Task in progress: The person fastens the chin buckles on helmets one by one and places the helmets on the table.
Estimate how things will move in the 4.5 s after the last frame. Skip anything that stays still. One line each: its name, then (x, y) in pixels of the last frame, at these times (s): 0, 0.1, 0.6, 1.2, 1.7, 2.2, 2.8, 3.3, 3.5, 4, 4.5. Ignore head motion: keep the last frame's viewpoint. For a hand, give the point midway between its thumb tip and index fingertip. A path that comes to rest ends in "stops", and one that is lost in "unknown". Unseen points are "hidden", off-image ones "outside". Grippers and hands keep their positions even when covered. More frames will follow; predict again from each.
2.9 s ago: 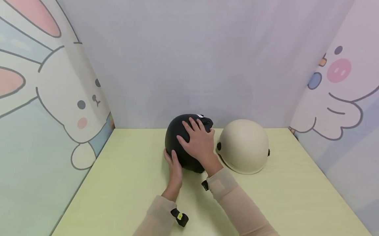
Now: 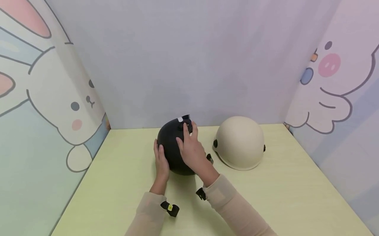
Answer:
black helmet: (181, 146) (180, 147) (177, 146) (174, 149) (173, 151) (170, 153) stops
left hand: (156, 143) (156, 143) (155, 140) (153, 137) (154, 134) (154, 138) (142, 153) (142, 155) (146, 154) (154, 151) (154, 152)
right hand: (180, 131) (179, 132) (178, 133) (196, 136) (198, 148) (193, 156) (194, 148) (192, 148) (193, 148) (198, 149) (206, 149)

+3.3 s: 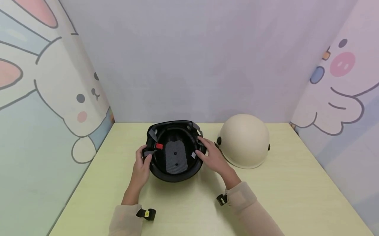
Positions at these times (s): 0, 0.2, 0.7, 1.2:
left hand: (147, 150) (151, 149) (158, 146) (159, 147)
right hand: (197, 145) (198, 145) (202, 146) (211, 147)

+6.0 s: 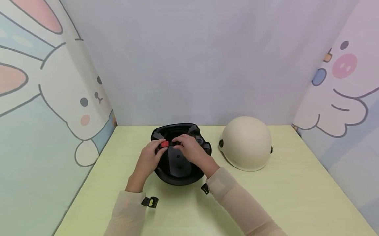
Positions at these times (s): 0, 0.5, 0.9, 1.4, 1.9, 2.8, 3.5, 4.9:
black helmet: (180, 154) (181, 154) (182, 156) (182, 154) (181, 153) (182, 153) (182, 153) (188, 153)
left hand: (164, 146) (166, 148) (166, 150) (166, 149) (165, 151) (156, 152) (158, 155) (171, 161)
right hand: (172, 146) (171, 147) (169, 150) (171, 149) (180, 148) (204, 141) (206, 141) (194, 135)

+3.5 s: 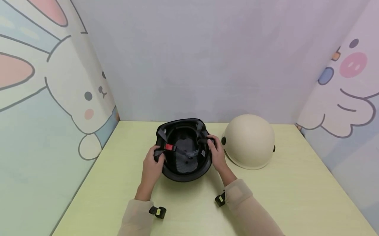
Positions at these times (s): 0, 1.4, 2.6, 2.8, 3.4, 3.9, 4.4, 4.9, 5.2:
black helmet: (184, 149) (190, 150) (192, 149) (192, 149) (192, 148) (191, 147) (192, 147) (200, 145) (200, 146)
left hand: (160, 151) (173, 158) (173, 157) (173, 157) (172, 147) (200, 130) (205, 137) (198, 131) (190, 131)
right hand: (209, 138) (198, 132) (217, 133) (213, 134) (213, 134) (211, 134) (211, 134) (215, 130) (214, 127)

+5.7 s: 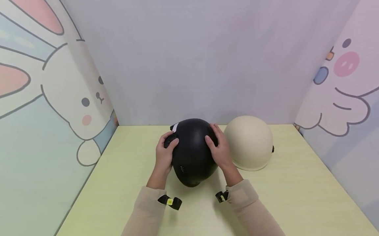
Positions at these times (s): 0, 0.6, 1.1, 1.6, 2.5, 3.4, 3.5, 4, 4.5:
black helmet: (194, 151) (191, 152) (191, 152) (191, 153) (187, 155) (178, 151) (177, 151) (174, 148) (173, 145)
left hand: (175, 136) (171, 137) (169, 138) (187, 134) (187, 137) (166, 135) (165, 134) (159, 133) (158, 130)
right hand: (208, 131) (204, 131) (204, 131) (202, 132) (209, 137) (186, 133) (185, 133) (178, 131) (178, 128)

